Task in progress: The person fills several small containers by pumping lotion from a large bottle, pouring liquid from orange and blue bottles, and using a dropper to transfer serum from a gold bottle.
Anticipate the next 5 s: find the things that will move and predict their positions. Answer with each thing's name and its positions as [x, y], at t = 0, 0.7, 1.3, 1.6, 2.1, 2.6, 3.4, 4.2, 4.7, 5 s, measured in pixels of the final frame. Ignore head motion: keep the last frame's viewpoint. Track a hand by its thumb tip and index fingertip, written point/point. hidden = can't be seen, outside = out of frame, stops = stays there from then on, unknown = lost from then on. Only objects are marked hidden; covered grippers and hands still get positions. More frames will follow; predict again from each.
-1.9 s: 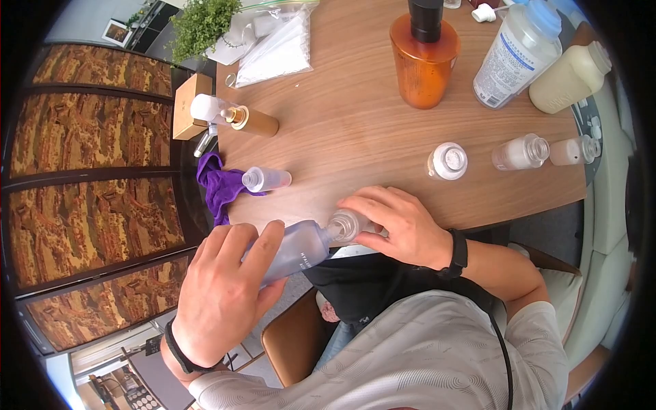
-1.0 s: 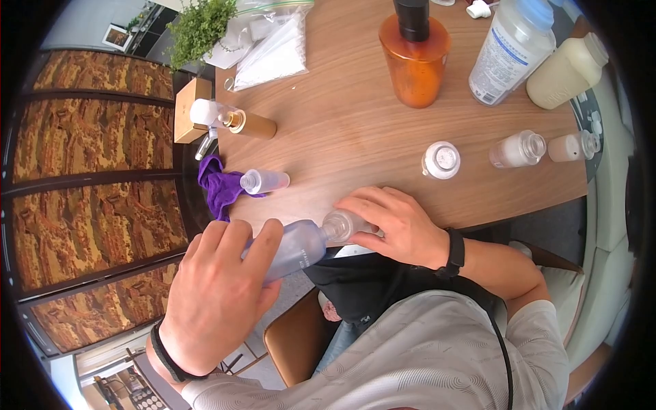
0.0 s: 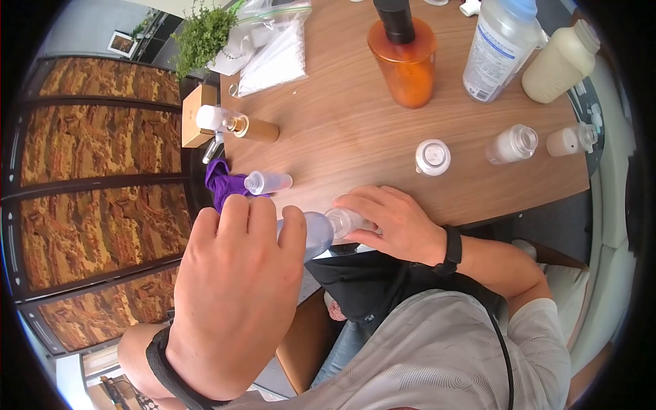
translucent blue bottle: [311, 234] [312, 232] [295, 243] [303, 244] [275, 115] [319, 82] [312, 90] stops
small clear travel bottle: [345, 222] [347, 220] [351, 222] [354, 224] [352, 210] [355, 207] [345, 203] [327, 186] stops
left hand: [264, 273]/[281, 224] [266, 270]/[285, 221] [280, 270]/[280, 223] [310, 267]/[294, 226] [308, 136]/[263, 96] [337, 95]/[299, 68] [309, 107]/[258, 76] [245, 161]/[231, 144] [260, 138]/[245, 113] [259, 143]/[251, 128]
right hand: [350, 237]/[341, 203] [349, 237]/[341, 201] [353, 236]/[343, 202] [348, 241]/[343, 204] [350, 226]/[351, 189] [351, 223]/[352, 188] [349, 217]/[348, 182] [370, 218]/[369, 191] [307, 270]/[308, 268] [305, 262]/[300, 254]

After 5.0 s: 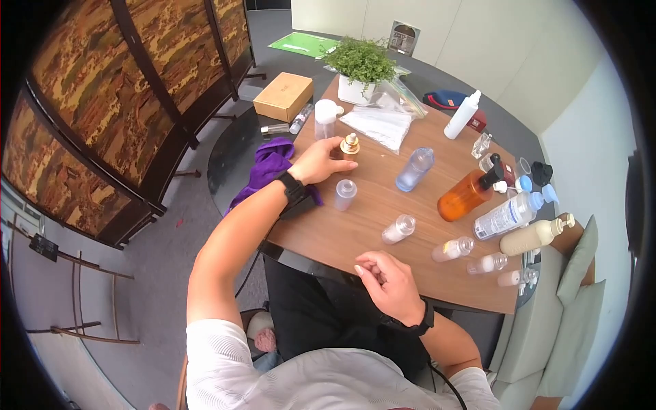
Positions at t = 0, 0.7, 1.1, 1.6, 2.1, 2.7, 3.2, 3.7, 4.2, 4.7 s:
gold serum bottle: [347, 153] [333, 232] [336, 260] [336, 258] [332, 249] [332, 250] [333, 249] [324, 233] [314, 187] [319, 179]
gold dropper cap with glass pipette: [351, 141] [346, 223] [353, 251] [354, 246] [381, 240] [404, 241] [402, 241] [422, 244] [411, 257] [412, 256]
left hand: [355, 165]/[352, 151] [336, 250]/[339, 219] [345, 278]/[353, 247] [343, 276]/[352, 245] [339, 267]/[345, 238] [339, 268]/[346, 239] [340, 267]/[346, 240] [332, 252]/[335, 224] [317, 204]/[317, 174] [318, 193]/[326, 164]
right hand: [360, 268]/[361, 260] [346, 247]/[357, 216] [349, 265]/[355, 246] [352, 262]/[357, 240] [378, 254]/[382, 235] [399, 255]/[405, 235] [398, 256]/[403, 237] [414, 260]/[421, 241] [407, 269]/[408, 256] [405, 270]/[407, 256]

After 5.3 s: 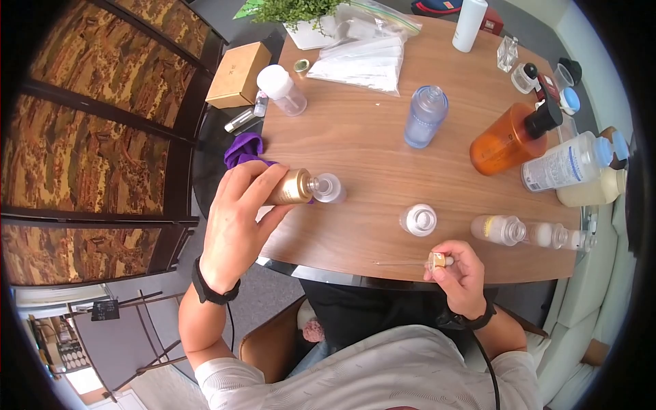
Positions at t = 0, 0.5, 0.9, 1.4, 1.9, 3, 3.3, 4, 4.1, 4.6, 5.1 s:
left hand: [286, 206]/[284, 165] [284, 205]/[286, 164] [282, 204]/[286, 163] [279, 204]/[287, 161] [279, 202]/[287, 163] [277, 200]/[289, 163] [275, 200]/[289, 163] [272, 199]/[290, 162] [271, 196]/[290, 161] [271, 197]/[293, 162] [275, 194]/[299, 163]

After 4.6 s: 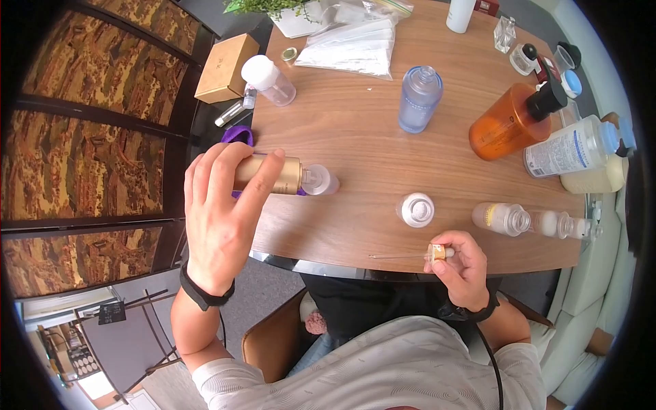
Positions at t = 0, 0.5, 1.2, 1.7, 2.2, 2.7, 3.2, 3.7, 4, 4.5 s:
gold serum bottle: [270, 174] [274, 172] [279, 171] [283, 170] [282, 171] [281, 171] [271, 178] [299, 250] [335, 298] [358, 323]
gold dropper cap with glass pipette: [437, 252] [438, 252] [438, 252] [438, 252] [438, 252] [438, 252] [439, 252] [449, 271] [455, 311] [456, 354]
left hand: [257, 192]/[277, 154] [261, 189]/[283, 155] [263, 190]/[287, 155] [269, 189]/[289, 156] [266, 189]/[288, 157] [263, 192]/[288, 154] [257, 193]/[275, 158] [314, 269]/[298, 232] [348, 312]/[340, 274] [365, 326]/[366, 295]

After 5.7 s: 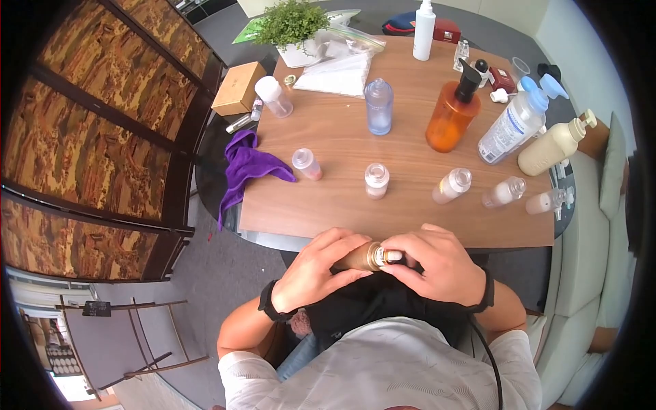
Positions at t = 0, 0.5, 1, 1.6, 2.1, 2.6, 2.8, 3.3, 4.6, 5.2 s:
gold serum bottle: [356, 256] [358, 253] [274, 168] [300, 112] [310, 112] stops
gold dropper cap with glass pipette: [383, 256] [387, 251] [254, 143] [293, 92] [307, 98] stops
left hand: [366, 275]/[369, 240] [368, 273]/[372, 236] [284, 181]/[272, 144] [308, 118]/[303, 101] [320, 122]/[316, 102] [295, 181]/[298, 142] [317, 181]/[308, 154] [306, 192]/[283, 146] [451, 318]/[462, 306] [555, 277]/[571, 237]
right hand: [379, 274]/[392, 250] [390, 260]/[408, 249] [412, 256]/[422, 249] [420, 264]/[428, 260] [420, 269]/[428, 264] [425, 270]/[430, 267] [424, 274]/[428, 271] [442, 275]/[443, 271] [581, 145]/[584, 124] [577, 133]/[578, 122]

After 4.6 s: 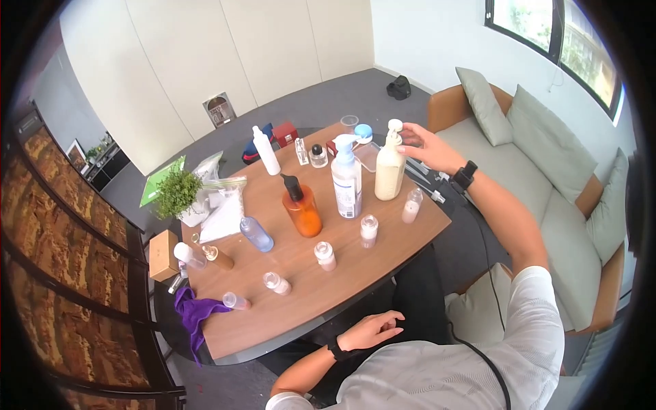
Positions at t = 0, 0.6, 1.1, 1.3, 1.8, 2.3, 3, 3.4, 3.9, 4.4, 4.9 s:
cream lotion pump head: [395, 130] [393, 132] [399, 135] [400, 137] [399, 137] [400, 137] [402, 133] [401, 134] [398, 134] [398, 132] [407, 121]
left hand: [400, 331]/[402, 318] [419, 254]/[412, 222] [411, 178]/[391, 151] [410, 171]/[392, 146] [407, 166]/[394, 149] [407, 166]/[395, 149] [408, 168]/[392, 151] [409, 167]/[392, 151] [408, 167]/[391, 149] [408, 165]/[391, 153] [409, 167]/[393, 155]
right hand: [400, 149]/[399, 130] [390, 146]/[392, 134] [400, 151]/[394, 139] [400, 153]/[395, 140] [397, 153]/[399, 141] [397, 154]/[394, 141] [394, 150]/[393, 142] [395, 151]/[393, 138] [394, 153]/[388, 138] [392, 152]/[390, 136] [399, 140]/[396, 126]

